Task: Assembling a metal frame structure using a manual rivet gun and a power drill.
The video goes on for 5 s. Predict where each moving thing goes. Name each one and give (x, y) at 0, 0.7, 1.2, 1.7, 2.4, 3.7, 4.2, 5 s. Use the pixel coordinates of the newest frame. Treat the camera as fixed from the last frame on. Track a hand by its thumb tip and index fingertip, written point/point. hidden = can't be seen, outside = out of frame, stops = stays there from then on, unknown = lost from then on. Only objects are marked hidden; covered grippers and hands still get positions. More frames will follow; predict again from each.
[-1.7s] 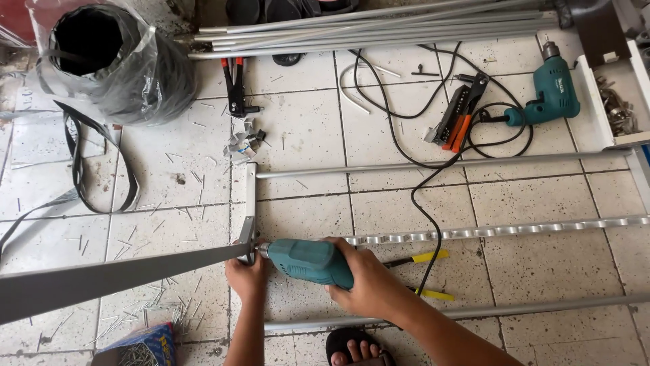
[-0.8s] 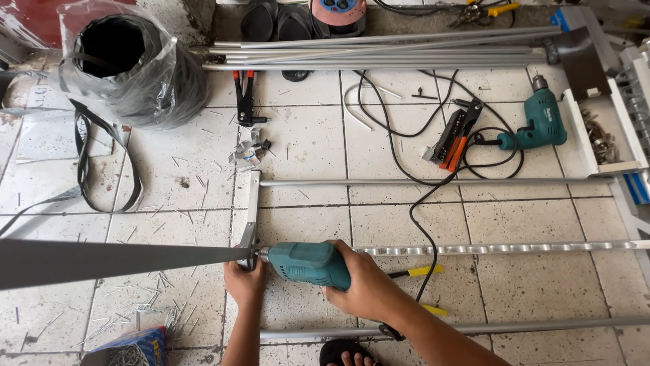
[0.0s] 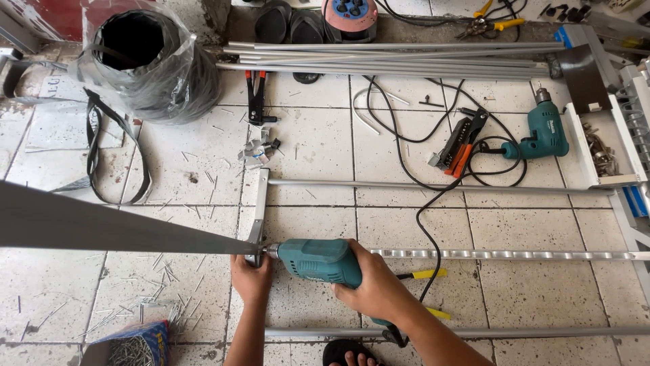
teal corded power drill: (320, 261) (319, 263) (320, 261) (321, 261) (324, 264) (324, 275) (322, 263) (321, 256)
right hand: (330, 289)/(331, 249) (330, 291)/(330, 252) (331, 287)/(331, 250) (333, 291)/(332, 251) (338, 288)/(333, 248) (341, 298)/(337, 260) (340, 290)/(332, 251) (336, 283)/(329, 243)

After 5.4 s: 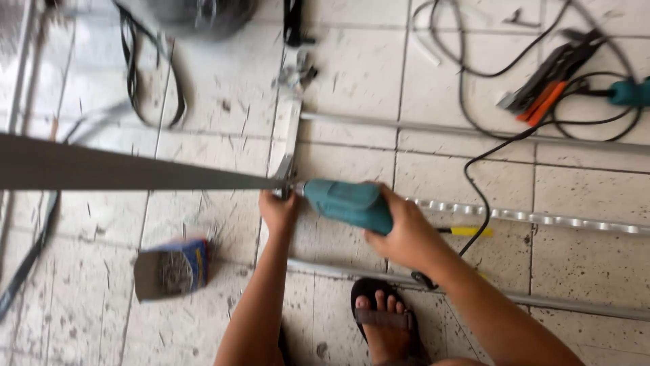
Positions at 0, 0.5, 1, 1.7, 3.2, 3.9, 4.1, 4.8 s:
teal corded power drill: (348, 204) (349, 212) (336, 216) (335, 211) (345, 217) (367, 206) (366, 207) (363, 212)
left hand: (296, 191)/(282, 186) (299, 191)/(287, 195) (301, 196)/(287, 199) (292, 198)/(282, 201) (301, 181)/(291, 177) (295, 185)/(284, 177) stops
right hand: (361, 235)/(360, 190) (358, 242)/(360, 195) (348, 249)/(345, 198) (346, 243)/(347, 195) (366, 246)/(357, 199) (377, 234)/(379, 195) (376, 235)/(378, 195) (370, 240)/(377, 204)

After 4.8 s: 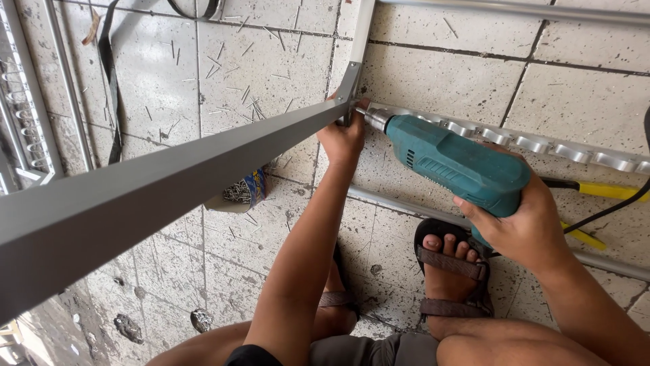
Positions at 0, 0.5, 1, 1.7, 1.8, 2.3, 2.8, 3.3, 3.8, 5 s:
teal corded power drill: (457, 164) (451, 165) (439, 164) (429, 180) (423, 184) (437, 200) (435, 208) (424, 201) (426, 201) (404, 191)
left hand: (367, 101)/(349, 92) (368, 101)/(350, 92) (369, 101)/(357, 96) (364, 105)/(354, 104) (361, 108)/(352, 110) (363, 109)/(354, 111) (367, 101)/(354, 97) (370, 102)/(357, 96) (372, 101)/(361, 104) (379, 101)/(359, 81)
right hand: (460, 204)/(481, 156) (453, 207)/(480, 165) (446, 198)/(469, 151) (439, 196)/(454, 153) (437, 198)/(451, 153) (456, 216)/(476, 173) (471, 220)/(484, 162) (461, 213)/(472, 160) (463, 209)/(474, 156) (483, 191)/(463, 124)

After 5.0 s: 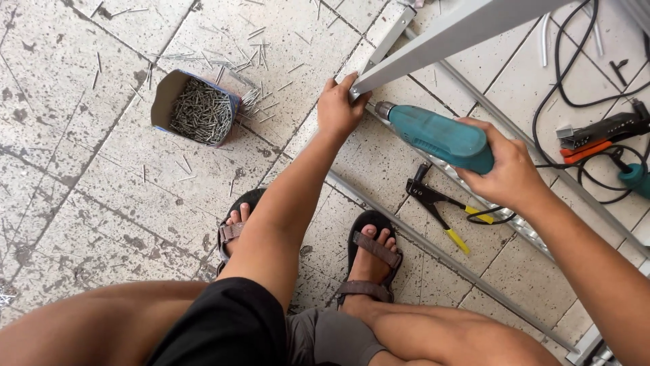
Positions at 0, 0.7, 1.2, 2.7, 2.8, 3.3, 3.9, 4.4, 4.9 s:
teal corded power drill: (442, 138) (438, 130) (435, 129) (552, 81) (541, 78) stops
black rivet gun with yellow handles: (440, 202) (440, 202) (440, 202) (440, 202) (440, 202) (428, 202) (491, 160) (611, 19) (357, 194)
small silver rivet: hidden hidden hidden hidden hidden hidden hidden (179, 108) (296, 181)
left hand: (368, 97)/(358, 74) (365, 99)/(358, 74) (364, 101)/(357, 74) (373, 94)/(360, 93) (376, 93)/(364, 92) (326, 144)/(325, 105) (197, 132)/(188, 114) (194, 113)/(198, 115) (315, 193)/(318, 190)
right hand: (456, 171)/(459, 121) (456, 168)/(452, 115) (457, 168)/(446, 113) (554, 93)/(536, 93) (547, 89)/(525, 91) (440, 214)/(445, 194) (511, 183)/(501, 143) (617, 60)/(636, 27) (380, 207)/(377, 205)

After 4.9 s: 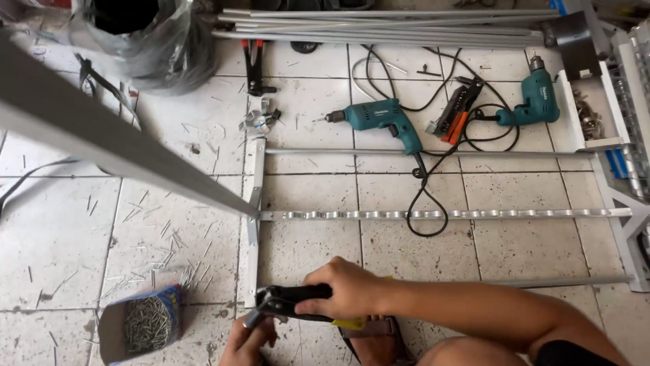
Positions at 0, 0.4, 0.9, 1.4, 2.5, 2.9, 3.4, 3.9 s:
black rivet gun with yellow handles: (302, 302) (313, 282) (303, 271) (319, 269) (292, 256) (287, 257) stops
small silver rivet: (249, 326) (263, 299) (253, 273) hidden hidden hidden hidden hidden
left hand: (270, 325)/(275, 319) (259, 303)/(263, 294) (250, 278)/(258, 270) (282, 272)/(290, 256) (269, 223)/(251, 215) (274, 214)/(262, 211) (275, 216)/(263, 215) (272, 219)/(260, 214)
right hand: (299, 313)/(308, 306) (318, 281)/(319, 276) (320, 265)/(315, 266) (337, 298)/(326, 254) (288, 249)/(298, 242) (283, 250)/(296, 242) (276, 251)/(289, 244) (275, 247)/(295, 237)

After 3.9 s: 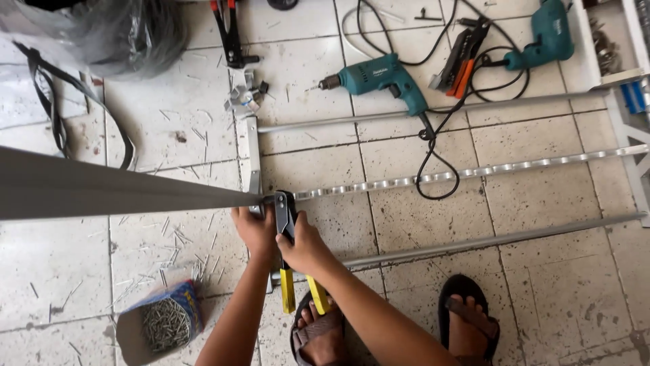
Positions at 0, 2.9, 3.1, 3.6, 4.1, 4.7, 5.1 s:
left hand: (270, 204)/(257, 200) (279, 201)/(246, 202) (280, 200)/(246, 201) (279, 201)/(247, 201) (278, 203)/(250, 203) (280, 196)/(246, 195) (279, 196)/(248, 195)
right hand: (278, 236)/(297, 221) (277, 276)/(280, 275) (272, 272)/(277, 272) (279, 288)/(279, 287) (291, 289)/(284, 285) (287, 282)/(286, 273) (283, 271)/(277, 279)

